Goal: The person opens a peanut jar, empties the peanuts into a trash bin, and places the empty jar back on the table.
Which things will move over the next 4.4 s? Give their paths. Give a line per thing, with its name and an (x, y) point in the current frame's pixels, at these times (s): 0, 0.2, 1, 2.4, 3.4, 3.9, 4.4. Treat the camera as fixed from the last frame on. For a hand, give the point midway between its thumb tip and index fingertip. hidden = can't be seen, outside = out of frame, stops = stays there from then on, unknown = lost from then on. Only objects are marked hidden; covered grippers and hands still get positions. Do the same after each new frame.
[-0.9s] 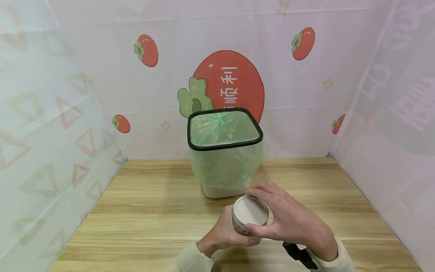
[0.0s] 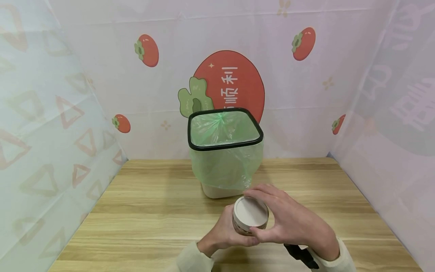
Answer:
round white jar lid: (251, 212) (251, 211) (250, 211) (250, 210) (256, 202) (258, 194) (260, 189)
right hand: (242, 214) (241, 214) (238, 215) (238, 213) (245, 204) (247, 196) (249, 191)

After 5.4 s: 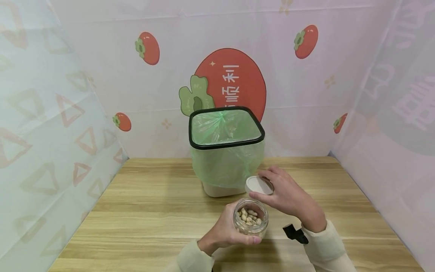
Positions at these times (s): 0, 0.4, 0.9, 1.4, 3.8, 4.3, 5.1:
round white jar lid: (260, 186) (257, 186) (254, 188) (251, 193) hidden hidden hidden
right hand: (250, 187) (247, 187) (246, 190) (246, 197) (249, 210) (246, 211) unknown

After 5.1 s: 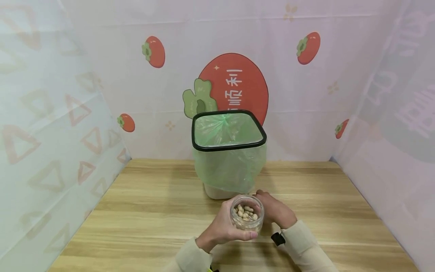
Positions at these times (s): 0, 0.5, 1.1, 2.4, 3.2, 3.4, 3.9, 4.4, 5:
clear plastic jar: (247, 215) (242, 211) (232, 202) (212, 189) (189, 178) (185, 176) (179, 165) (176, 150) (176, 135)
peanuts: (246, 213) (241, 210) (232, 202) (211, 189) (189, 178) (185, 176) (178, 167) (174, 155) (174, 141)
left hand: (255, 220) (250, 216) (241, 207) (219, 191) (197, 180) (193, 178) (187, 167) (184, 152) (183, 136)

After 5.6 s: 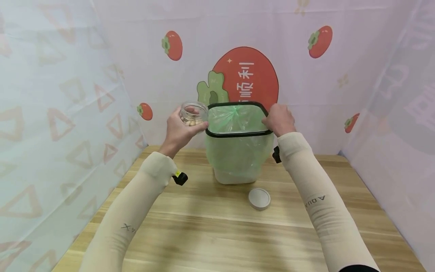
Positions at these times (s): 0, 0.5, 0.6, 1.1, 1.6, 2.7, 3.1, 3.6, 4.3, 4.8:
clear plastic jar: (194, 116) (201, 114) (202, 114) (209, 114) (217, 116) (221, 116) (219, 116) (218, 115) (217, 111) (221, 113)
peanuts: (192, 121) (199, 120) (200, 120) (207, 120) (214, 122) (219, 123) (218, 122) stops
left hand: (198, 117) (204, 116) (205, 115) (211, 115) (218, 116) (220, 115) (216, 115) (214, 114) (213, 108) (217, 107)

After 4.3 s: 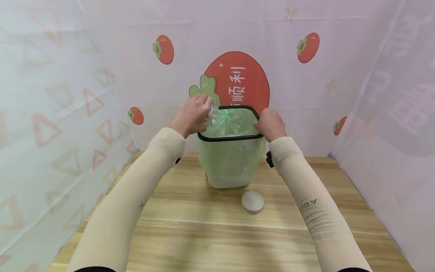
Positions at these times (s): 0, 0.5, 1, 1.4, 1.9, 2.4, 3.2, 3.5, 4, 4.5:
clear plastic jar: (209, 114) (213, 116) (214, 116) (213, 120) (214, 122) (215, 120) (212, 121) (213, 117) stops
peanuts: (207, 120) (208, 123) (221, 133) (225, 134) (229, 135) stops
left hand: (205, 112) (209, 110) (211, 107) (213, 110) (218, 112) (219, 111) (216, 112) (211, 108) (209, 116) (210, 117)

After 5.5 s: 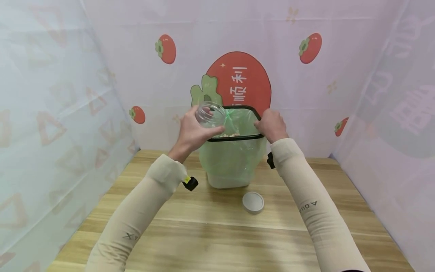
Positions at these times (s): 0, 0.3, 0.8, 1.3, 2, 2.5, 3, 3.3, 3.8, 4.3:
clear plastic jar: (210, 117) (209, 120) (211, 123) (215, 134) (211, 148) (208, 157) (207, 169) (207, 175) (209, 183) (209, 186)
left hand: (214, 118) (213, 121) (217, 125) (222, 134) (217, 150) (214, 160) (213, 172) (212, 177) (214, 185) (214, 188)

